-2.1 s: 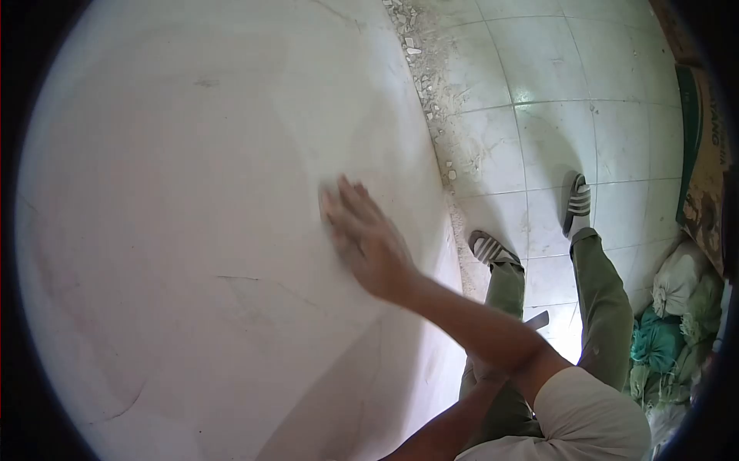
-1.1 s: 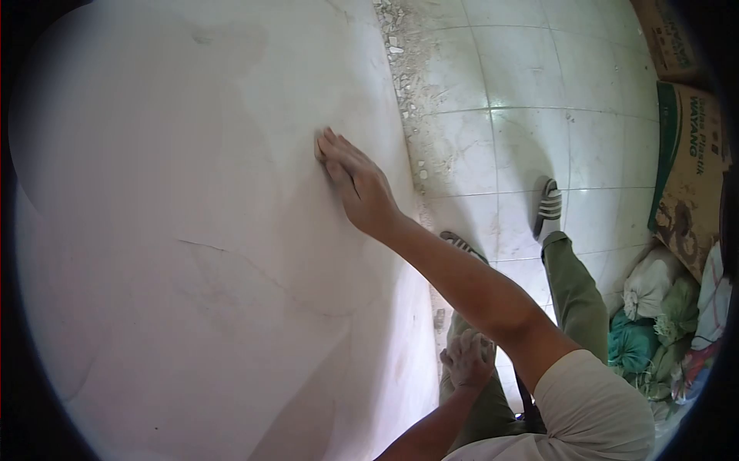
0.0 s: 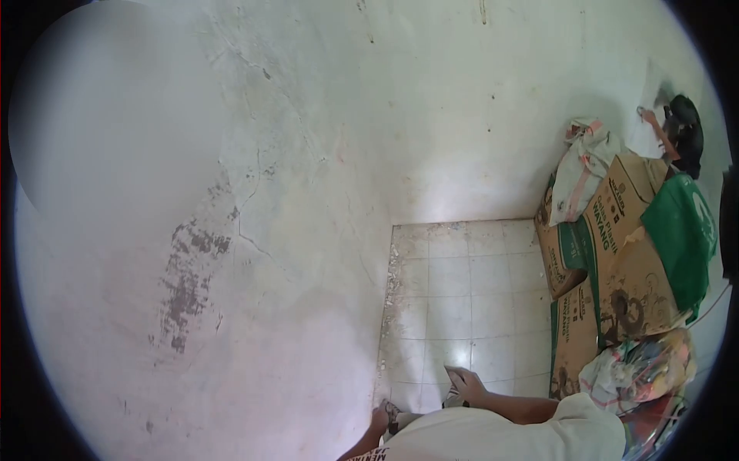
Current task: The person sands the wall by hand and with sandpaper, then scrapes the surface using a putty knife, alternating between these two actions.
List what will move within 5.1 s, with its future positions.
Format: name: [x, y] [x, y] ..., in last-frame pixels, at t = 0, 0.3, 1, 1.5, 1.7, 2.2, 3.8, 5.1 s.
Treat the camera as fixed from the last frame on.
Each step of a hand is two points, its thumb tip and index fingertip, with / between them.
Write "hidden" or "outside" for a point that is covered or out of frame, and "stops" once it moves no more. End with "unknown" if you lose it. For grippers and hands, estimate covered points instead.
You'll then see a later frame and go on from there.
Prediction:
metal putty knife: [386, 415] [425, 373] [418, 275] [391, 243] [380, 232] [390, 193] [344, 287] [340, 298]
folded sandpaper piece: [456, 377] [446, 371] [438, 275] [405, 242] [394, 229] [400, 174] [251, 94] [221, 102]
left hand: [384, 399]/[394, 412] [427, 368]/[434, 365] [423, 271]/[428, 270] [394, 238]/[400, 240] [382, 230]/[388, 229] [391, 182]/[398, 184] [344, 277]/[353, 280] [347, 289]/[358, 289]
right hand: [452, 374]/[449, 367] [443, 356]/[437, 359] [428, 263]/[425, 268] [414, 218]/[423, 223] [409, 201]/[418, 200] [399, 165]/[391, 185] [255, 119]/[241, 120] [225, 86]/[206, 82]

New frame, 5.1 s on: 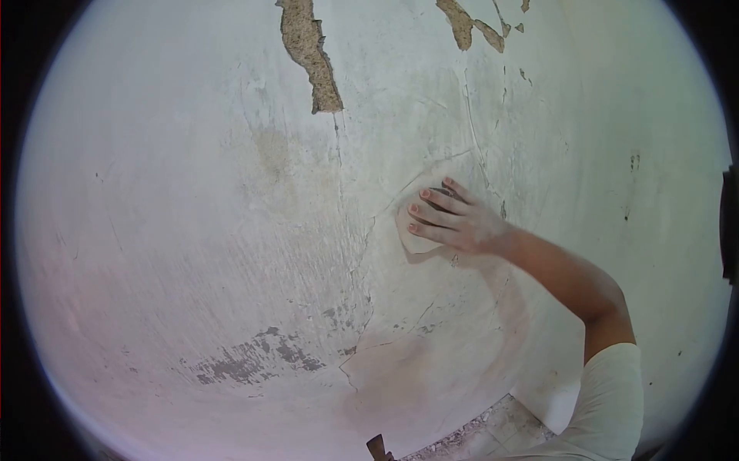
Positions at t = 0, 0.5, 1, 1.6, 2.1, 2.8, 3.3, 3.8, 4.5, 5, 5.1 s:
metal putty knife: [379, 452] [389, 443] [387, 452] outside [405, 450] [489, 379] [520, 350] [519, 343] [518, 345] [514, 335] [514, 333]
folded sandpaper piece: [424, 225] [393, 205] [420, 299] [437, 362] [422, 442] [475, 387] [493, 382] [498, 392] stops
right hand: [442, 204]/[418, 184] [413, 211]/[384, 191] unknown

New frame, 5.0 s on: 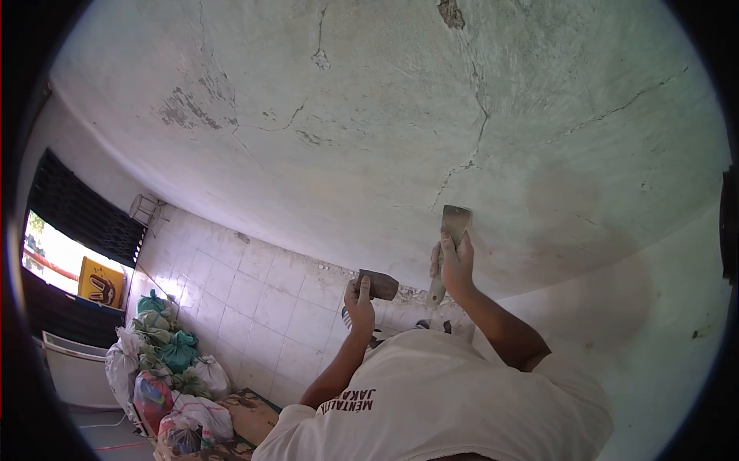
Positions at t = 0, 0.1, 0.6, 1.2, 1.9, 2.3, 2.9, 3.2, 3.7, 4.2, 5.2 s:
metal putty knife: [448, 250] [450, 249] [437, 263] [452, 241] [576, 221] [571, 221] [570, 220] [572, 220] [491, 255] [322, 260] [326, 236]
folded sandpaper piece: [376, 285] [378, 284] [379, 281] [379, 294] [386, 252] [406, 246] [415, 243] [410, 248] [388, 297] [328, 292] [265, 262]
left hand: [364, 278]/[369, 284] [365, 277]/[369, 284] [365, 274]/[370, 282] [378, 278]/[376, 282] [387, 249]/[383, 244] [408, 246]/[395, 239] [404, 238]/[398, 237] [397, 239]/[394, 237] [387, 292]/[395, 283] [331, 295]/[346, 288] [259, 267]/[269, 261]
right hand: [441, 243]/[439, 242] [446, 237]/[444, 236] [435, 244]/[433, 242] [447, 229]/[446, 231] [580, 204]/[573, 205] [572, 206]/[568, 208] [570, 207]/[565, 209] [570, 208]/[565, 209] [489, 246]/[482, 250] [315, 254]/[315, 259] [325, 226]/[326, 228]

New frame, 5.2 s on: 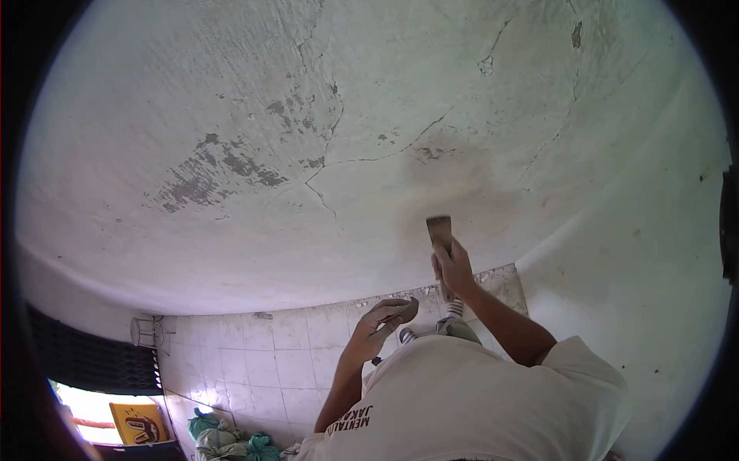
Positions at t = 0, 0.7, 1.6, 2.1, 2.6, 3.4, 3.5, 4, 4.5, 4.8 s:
metal putty knife: [442, 252] [443, 233] [458, 279] [484, 251] [513, 253] [503, 256] [503, 257] [507, 257] [514, 265] [507, 282]
folded sandpaper piece: [403, 311] [395, 302] [435, 307] [496, 282] [534, 277] [555, 205] [557, 204] [561, 202] [553, 209] [591, 209]
left hand: [400, 320]/[408, 307] [389, 310]/[394, 301] [429, 295]/[435, 292] [490, 267]/[492, 259] [523, 258]/[519, 255] [507, 257]/[503, 252] [506, 258]/[502, 253] [511, 258]/[508, 253] [517, 266]/[515, 260] [506, 276]/[508, 278]
right hand: [438, 244]/[437, 246] [438, 219]/[434, 226] [457, 271]/[451, 269] [495, 267]/[486, 248] [533, 267]/[528, 260] [566, 199]/[559, 197] [569, 198]/[561, 196] [571, 194]/[564, 191] [566, 204]/[560, 201] [594, 207]/[592, 201]

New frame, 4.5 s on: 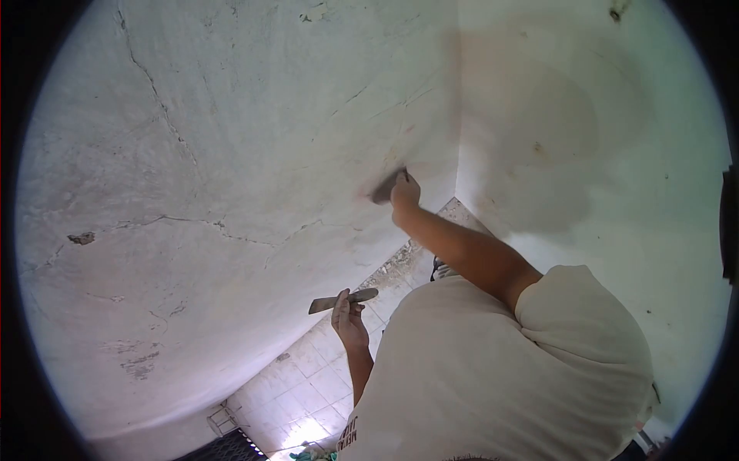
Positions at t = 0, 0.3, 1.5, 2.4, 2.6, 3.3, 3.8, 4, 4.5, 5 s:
metal putty knife: [343, 301] [344, 320] [304, 348] [307, 344] [309, 338] [313, 334] [295, 335] [286, 339] [206, 346] [187, 335]
folded sandpaper piece: [388, 187] [431, 164] [415, 134] [417, 132] [405, 142] [419, 132] [410, 140] [393, 149] [374, 175] [371, 174]
left hand: [345, 302]/[347, 291] [338, 316]/[346, 314] [280, 345]/[299, 357] [280, 341]/[302, 353] [280, 336]/[302, 347] [285, 328]/[303, 334] [269, 330]/[278, 323] [260, 335]/[265, 325] [203, 334]/[197, 322] [189, 330]/[199, 322]
right hand: [404, 170]/[398, 167] [434, 159]/[430, 150] [397, 133]/[425, 121] [400, 130]/[425, 120] [390, 137]/[418, 124] [404, 126]/[429, 122] [393, 137]/[420, 124] [383, 141]/[414, 127] [355, 177]/[385, 160] [361, 196]/[366, 176]

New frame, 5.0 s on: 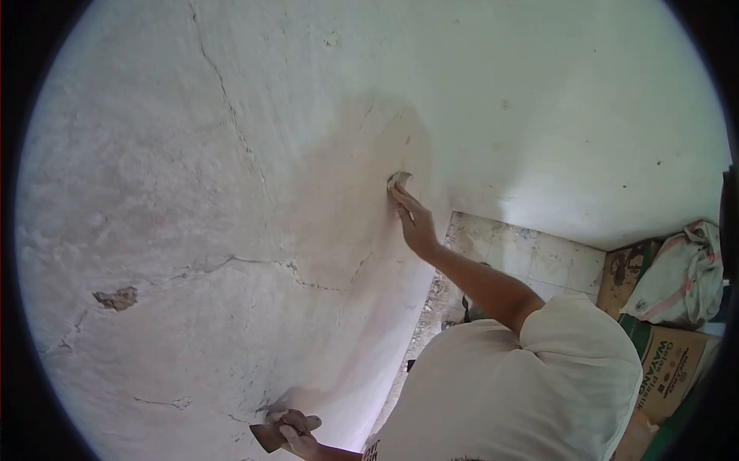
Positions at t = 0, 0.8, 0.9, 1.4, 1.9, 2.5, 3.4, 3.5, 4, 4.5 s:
metal putty knife: [283, 431] [435, 209] [437, 198] [454, 165] [442, 155] [432, 146] [428, 154] stops
folded sandpaper piece: [398, 184] [417, 208] [417, 203] [437, 215] [449, 187] [441, 174] stops
left hand: [282, 423]/[290, 411] [423, 207]/[427, 207] [424, 198]/[425, 198] [435, 211]/[433, 211] [451, 186]/[444, 179] [422, 144]/[428, 151] [414, 147]/[424, 152] stops
right hand: [399, 207]/[395, 189] [444, 210]/[435, 205] [446, 200]/[437, 196] [445, 159]/[443, 164] [426, 150]/[431, 155] [422, 143]/[426, 150] [420, 144]/[416, 151] stops

